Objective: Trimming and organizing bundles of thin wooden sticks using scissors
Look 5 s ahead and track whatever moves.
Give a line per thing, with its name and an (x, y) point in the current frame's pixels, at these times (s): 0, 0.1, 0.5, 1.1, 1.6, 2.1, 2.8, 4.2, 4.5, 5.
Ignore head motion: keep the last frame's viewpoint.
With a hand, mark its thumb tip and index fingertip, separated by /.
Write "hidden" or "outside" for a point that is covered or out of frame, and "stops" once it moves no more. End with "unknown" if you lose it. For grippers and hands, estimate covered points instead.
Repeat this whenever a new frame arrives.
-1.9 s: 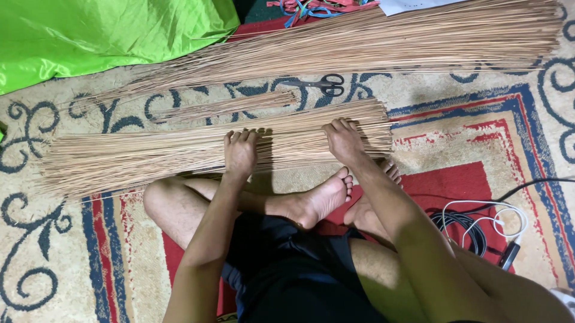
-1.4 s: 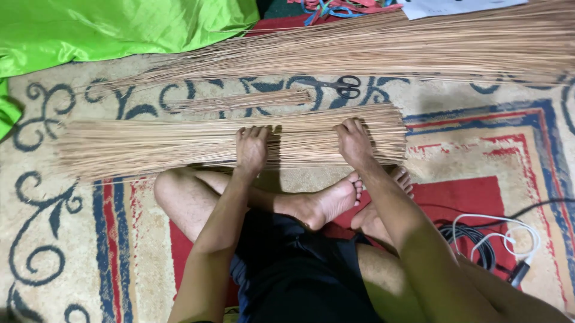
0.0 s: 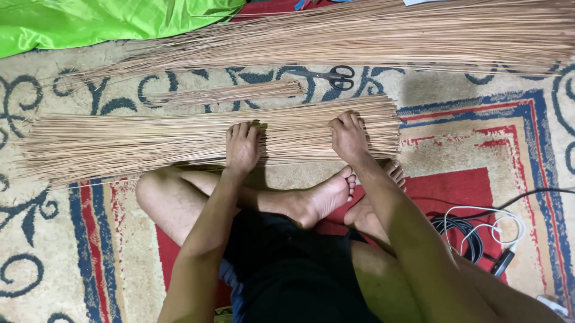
thin wooden stick: hidden hidden hidden hidden hidden (279, 59) (292, 125) (264, 130) (254, 134) (251, 136)
left hand: (260, 137)/(256, 133) (260, 136)/(257, 132) (261, 119)/(257, 112) (263, 72)/(265, 67) (263, 65)/(264, 61) (261, 60)/(263, 54) (244, 135)/(247, 133) (277, 134)/(283, 133) (287, 137)/(289, 136) (286, 139)/(287, 137)
right hand: (332, 131)/(331, 127) (332, 129)/(331, 125) (320, 108)/(320, 103) (297, 78)/(299, 71) (303, 83)/(304, 77) (297, 78)/(298, 69) (323, 131)/(325, 131) (341, 130)/(341, 127) (374, 128)/(374, 123) (373, 134)/(372, 129)

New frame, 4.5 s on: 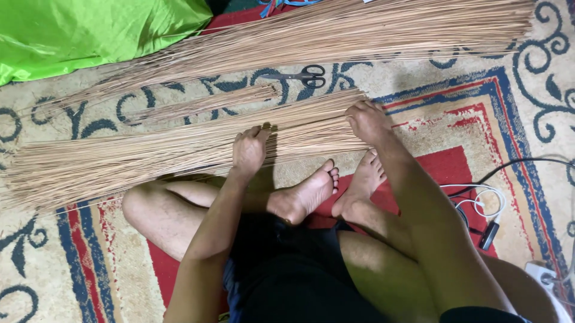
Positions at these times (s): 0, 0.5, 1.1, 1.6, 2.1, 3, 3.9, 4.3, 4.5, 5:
thin wooden stick: (234, 138) (231, 141) (230, 132) (205, 135) (202, 136) (200, 135) (180, 140) (185, 139) (193, 135) (240, 125)
left hand: (266, 137)/(268, 136) (265, 139)/(266, 138) (258, 135)/(259, 132) (247, 134)/(248, 136) (253, 132)/(251, 137) (254, 128)/(252, 130) (252, 133)/(251, 139) (258, 132)/(258, 136) (260, 134)/(261, 135) (232, 139)/(238, 132)
right hand: (348, 119)/(348, 114) (349, 125)/(347, 121) (346, 112)/(341, 108) (354, 94)/(354, 102) (390, 64)/(340, 85) (404, 67)/(346, 73) (389, 64)/(342, 84) (298, 109)/(293, 96) (283, 128)/(276, 122) (308, 120)/(302, 115)

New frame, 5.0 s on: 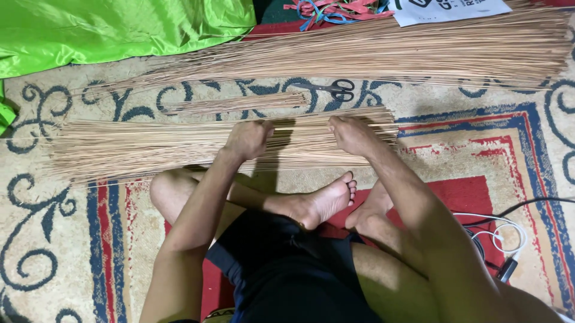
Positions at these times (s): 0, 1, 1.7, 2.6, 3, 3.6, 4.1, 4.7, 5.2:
black-handled scissors: (331, 89) (331, 89) (331, 89) (331, 89) (331, 89) (331, 89) (331, 89) (332, 85) (289, 87)
thin wooden stick: (270, 128) (310, 135) (366, 141) (401, 139) (391, 139) (404, 142) (396, 134) (372, 126) (348, 130)
left hand: (260, 140)/(266, 135) (284, 143)/(287, 140) (284, 146)/(289, 143) (272, 143)/(277, 139) (271, 142)/(273, 141) (279, 146)/(268, 138) (272, 120)/(273, 111) (274, 110)/(273, 101) (277, 110)/(276, 102)
right hand: (334, 131)/(328, 126) (311, 140)/(305, 136) (308, 140)/(302, 137) (323, 137)/(316, 134) (318, 143)/(313, 144) (295, 136)/(294, 139) (324, 108)/(321, 109) (346, 99)/(352, 92) (301, 97)/(311, 91)

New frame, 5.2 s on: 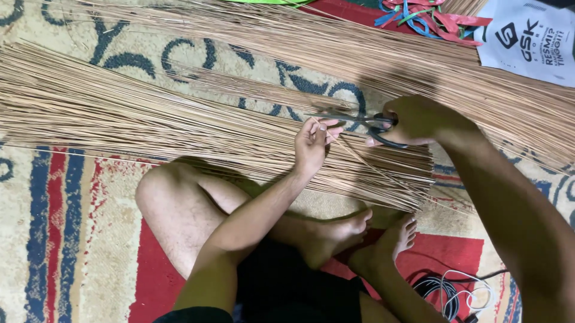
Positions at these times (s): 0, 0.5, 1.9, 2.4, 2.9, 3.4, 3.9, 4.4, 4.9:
black-handled scissors: (367, 122) (352, 110) (342, 113) (366, 94) (375, 109) (380, 113) stops
thin wooden stick: (404, 186) (403, 186) (411, 188) (411, 181) (410, 190) (428, 196) (438, 202) (430, 188) (349, 173)
left hand: (322, 126)/(325, 116) (325, 125)/(329, 114) (323, 129)/(328, 123) (319, 128)/(323, 122) (311, 136)/(315, 130) (274, 127)/(274, 120) (320, 177)/(331, 162) (283, 161)/(284, 152) (304, 174)/(314, 165)
right hand: (377, 141)/(389, 133) (369, 122)/(385, 117) (357, 122)/(367, 109) (377, 104)/(390, 114) (389, 126)/(392, 115) (356, 167)/(351, 166) (341, 174)/(335, 170) (374, 178)/(372, 175) (355, 181)/(354, 177)

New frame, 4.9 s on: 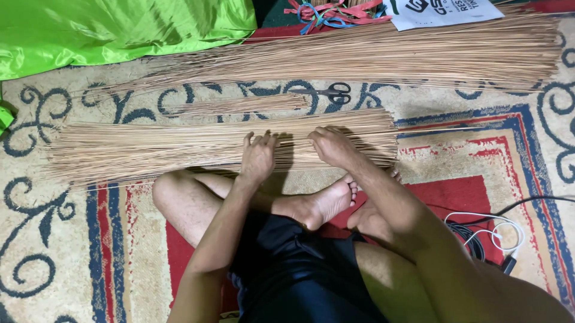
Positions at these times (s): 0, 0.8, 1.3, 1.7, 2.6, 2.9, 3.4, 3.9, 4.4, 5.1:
thin wooden stick: (305, 139) (264, 141) hidden hidden hidden hidden hidden hidden hidden hidden
left hand: (270, 150)/(276, 142) (268, 149)/(275, 142) (264, 156)/(272, 151) (269, 155)/(276, 152) (273, 157)/(270, 155) (274, 159)/(273, 153) (288, 168)/(283, 142) (287, 162)/(281, 138) (266, 128)/(260, 122) (271, 119)/(266, 114)
right hand: (312, 143)/(311, 142) (319, 143)/(317, 139) (328, 149)/(321, 141) (331, 149)/(324, 143) (327, 150)/(329, 150) (331, 150)/(334, 147) (390, 129)/(405, 133) (393, 100)/(394, 102) (367, 101)/(374, 94) (333, 100)/(331, 95)

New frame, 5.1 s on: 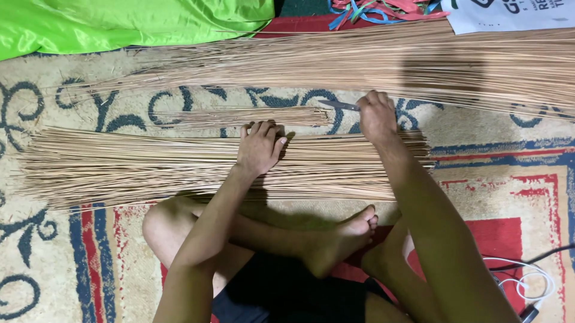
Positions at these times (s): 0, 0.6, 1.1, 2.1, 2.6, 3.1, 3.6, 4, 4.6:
black-handled scissors: (356, 108) (374, 114) stops
thin wooden stick: hidden hidden (323, 90) (333, 177) (342, 176) (325, 181) (299, 181) (278, 174) (209, 193)
left hand: (285, 140)/(278, 131) (288, 136)/(282, 133) (289, 142)/(286, 138) (288, 185)/(288, 183) (286, 183)/(287, 182) (310, 185)/(309, 185) (314, 187)/(312, 186) (284, 179)/(281, 179) (304, 185)/(300, 183)
right hand: (361, 114)/(359, 107) (317, 90)/(319, 86) (325, 93)/(327, 92) (354, 182)/(351, 179) (359, 180)/(356, 177) (339, 185)/(338, 183) (332, 189)/(331, 185) (364, 178)/(362, 174) (353, 183)/(351, 179)

